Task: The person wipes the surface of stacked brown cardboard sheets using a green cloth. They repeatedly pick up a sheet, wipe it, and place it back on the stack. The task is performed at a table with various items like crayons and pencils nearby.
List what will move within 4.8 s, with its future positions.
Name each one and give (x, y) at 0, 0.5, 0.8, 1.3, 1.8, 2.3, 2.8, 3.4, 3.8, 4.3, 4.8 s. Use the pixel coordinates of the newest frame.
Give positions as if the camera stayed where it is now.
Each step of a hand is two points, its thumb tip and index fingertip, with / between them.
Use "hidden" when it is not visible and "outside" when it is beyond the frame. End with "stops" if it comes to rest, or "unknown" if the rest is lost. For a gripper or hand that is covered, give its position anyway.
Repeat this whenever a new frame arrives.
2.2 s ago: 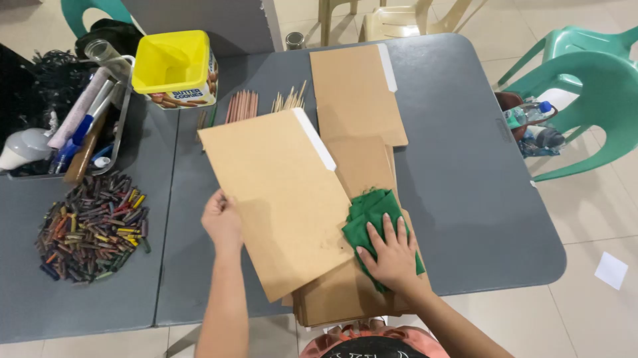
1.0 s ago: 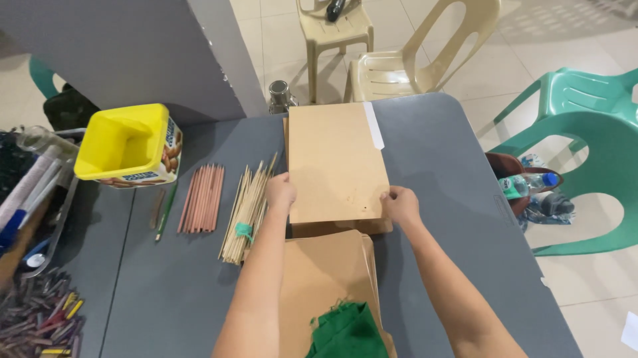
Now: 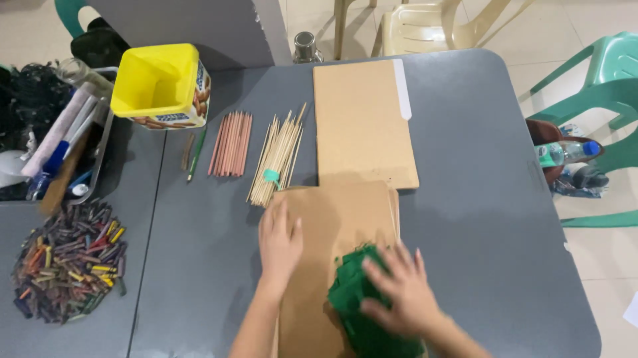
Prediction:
green cloth: (369, 300) (347, 199) (297, 213) (315, 263) (366, 276) (400, 290) (453, 274) (425, 199) (343, 262) (292, 204) (358, 210)
brown cardboard folder with white tab: (334, 268) (334, 268) (334, 268) (334, 268) (334, 268) (336, 269) (361, 273) (333, 214) (354, 256) (358, 270) (348, 265)
left hand: (299, 220)/(283, 199) (303, 304)/(276, 282) (303, 300)/(279, 279) (283, 295)/(270, 270) (285, 294)/(282, 274) (268, 292)/(279, 280) (276, 294)/(284, 292) (269, 233)/(269, 235) (289, 255)/(283, 242) (283, 270)/(286, 255) (286, 264)/(281, 251)
right hand: (365, 304)/(365, 261) (306, 222)/(323, 192) (268, 247)/(273, 211) (290, 308)/(300, 271) (331, 313)/(348, 280) (387, 321)/(399, 295) (458, 300)/(452, 273) (435, 218)/(433, 202) (311, 308)/(322, 271) (263, 240)/(268, 207) (325, 237)/(339, 207)

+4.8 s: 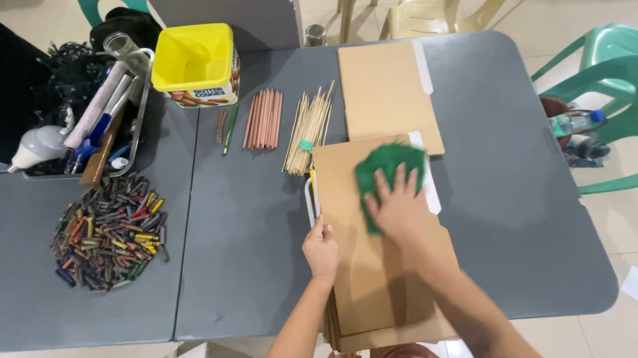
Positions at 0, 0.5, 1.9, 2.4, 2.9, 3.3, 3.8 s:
green cloth: (389, 182) (422, 226) (421, 237) (414, 256) stops
brown cardboard folder with white tab: (381, 234) (381, 232) (330, 222) (345, 208) (394, 137) (398, 90) (390, 107)
left hand: (328, 227)/(322, 216) (326, 222)/(321, 211) (276, 218)/(271, 207) (275, 205)/(269, 196) (334, 159)/(328, 147) (351, 111)/(348, 104) (346, 131)/(342, 133)
right hand: (368, 198)/(380, 170) (403, 245)/(417, 218) (402, 271)/(416, 240) (412, 201)/(396, 194) (442, 142)/(446, 125) (437, 106)/(445, 94) (423, 123)/(435, 112)

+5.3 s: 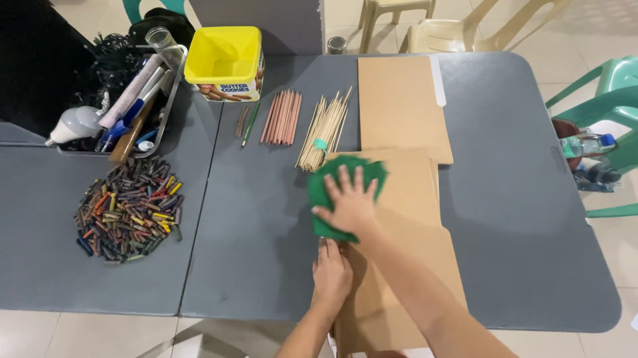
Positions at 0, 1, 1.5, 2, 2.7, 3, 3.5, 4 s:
green cloth: (345, 193) (432, 271) (386, 239) (429, 220) (486, 193) (452, 256) (367, 274) (419, 228)
brown cardboard folder with white tab: (394, 249) (394, 249) (394, 249) (397, 262) (449, 219) (402, 252) (390, 238) (390, 246)
left hand: (341, 253)/(326, 234) (340, 240)/(324, 226) (339, 245)/(324, 229) (342, 233)/(333, 223) (318, 186)/(317, 191) (332, 253)/(323, 237) (328, 255)/(320, 236) (336, 254)/(328, 235)
right hand: (319, 202)/(337, 169) (404, 277)/(428, 248) (360, 255)/(376, 223) (438, 217)/(449, 196) (514, 180)/(500, 168) (465, 252)/(447, 239) (356, 302)/(354, 264) (396, 233)/(414, 206)

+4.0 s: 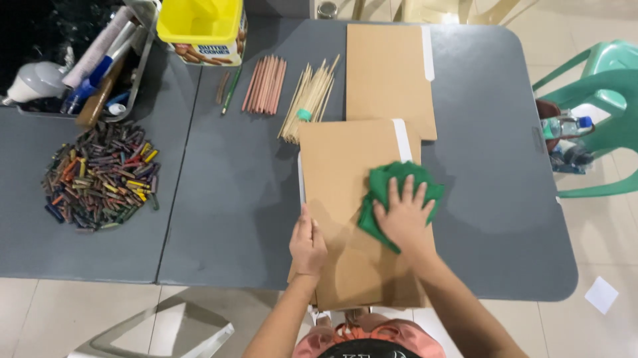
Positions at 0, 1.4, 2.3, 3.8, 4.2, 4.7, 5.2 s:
green cloth: (399, 201) (379, 163) (397, 231) (358, 249) stops
brown cardboard folder with white tab: (363, 214) (371, 217) (318, 196) (369, 177) (405, 58) (400, 70) (397, 75)
left hand: (314, 225)/(306, 205) (318, 225)/(308, 203) (274, 196)/(266, 184) (315, 161)/(308, 141) (343, 63)/(346, 38) (346, 84)/(344, 65) (357, 89)/(353, 83)
right hand: (375, 204)/(393, 178) (355, 167)/(366, 142) (386, 241)/(397, 218) (417, 176)/(418, 165) (446, 74)/(448, 64) (438, 83)/(440, 74) (425, 100)/(437, 96)

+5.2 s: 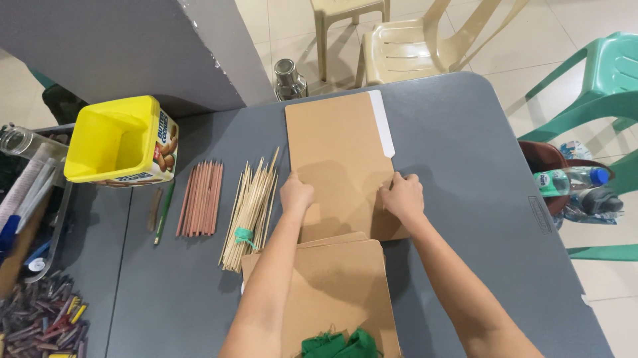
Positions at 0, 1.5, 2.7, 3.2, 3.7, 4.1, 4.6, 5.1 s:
green cloth: (341, 346) (312, 244) (338, 349) (391, 332) (436, 346) outside outside (308, 281)
brown cardboard folder with white tab: (329, 298) (329, 298) (329, 298) (329, 298) (352, 330) (326, 325) (335, 333) (339, 327)
left hand: (303, 184)/(299, 175) outside outside/(259, 340) outside outside outside outside outside
right hand: (381, 187)/(395, 177) (253, 285)/(269, 245) outside outside/(394, 335) outside/(419, 357) outside outside (272, 334)/(276, 290)

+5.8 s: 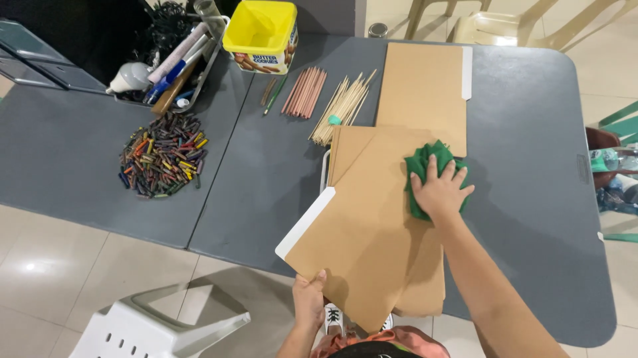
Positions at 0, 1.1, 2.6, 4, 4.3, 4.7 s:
green cloth: (434, 179) (374, 227) (374, 227) (374, 227) (371, 229) (364, 254)
brown cardboard folder with white tab: (371, 227) (289, 201) (408, 85) (419, 85) stops
left hand: (323, 270)/(320, 262) (221, 240)/(223, 237) (353, 82)/(355, 69) (372, 149)/(364, 132) (343, 249)/(331, 220) (328, 255)/(322, 222)
right hand: (413, 175)/(433, 156) (346, 170)/(333, 132) (449, 94)/(453, 82) (403, 183)/(406, 157) (359, 229)/(370, 194) (342, 276)/(347, 241)

